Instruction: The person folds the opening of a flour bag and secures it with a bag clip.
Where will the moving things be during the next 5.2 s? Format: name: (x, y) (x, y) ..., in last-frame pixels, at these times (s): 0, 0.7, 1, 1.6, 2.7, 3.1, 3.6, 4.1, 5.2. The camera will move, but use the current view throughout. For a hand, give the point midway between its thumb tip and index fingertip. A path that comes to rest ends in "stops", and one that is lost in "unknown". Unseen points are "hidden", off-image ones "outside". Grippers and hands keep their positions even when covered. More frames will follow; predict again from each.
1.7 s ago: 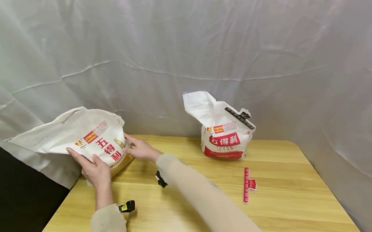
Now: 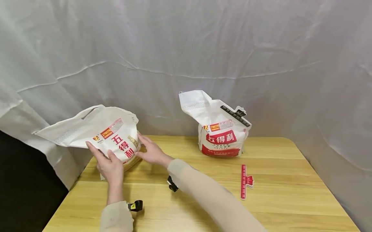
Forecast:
white and gold flour bag: (110, 137) (128, 133) (138, 131) (148, 130) (160, 128) stops
left hand: (99, 147) (120, 142) (128, 140) (138, 136) (145, 128) (141, 128) (142, 114) (154, 99) (166, 100)
right hand: (138, 143) (154, 140) (161, 141) (171, 143) (179, 146) (186, 141) (190, 127) (186, 119) (181, 115)

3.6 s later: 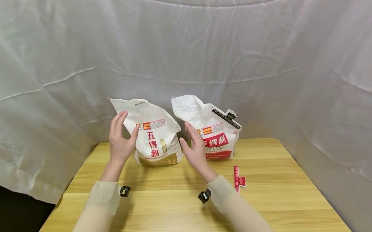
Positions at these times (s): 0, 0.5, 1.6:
left hand: (134, 119) (146, 104) (158, 105)
right hand: (184, 131) (179, 123) (174, 119)

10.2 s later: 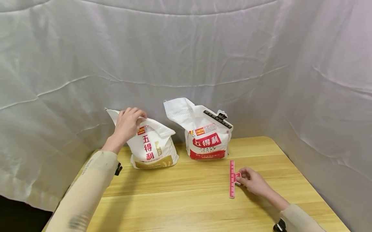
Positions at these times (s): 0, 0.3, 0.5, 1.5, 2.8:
red bag clip: (234, 179) (231, 178) (229, 177) (208, 158) (180, 139)
right hand: (238, 176) (236, 174) (235, 172) (220, 155) (193, 137)

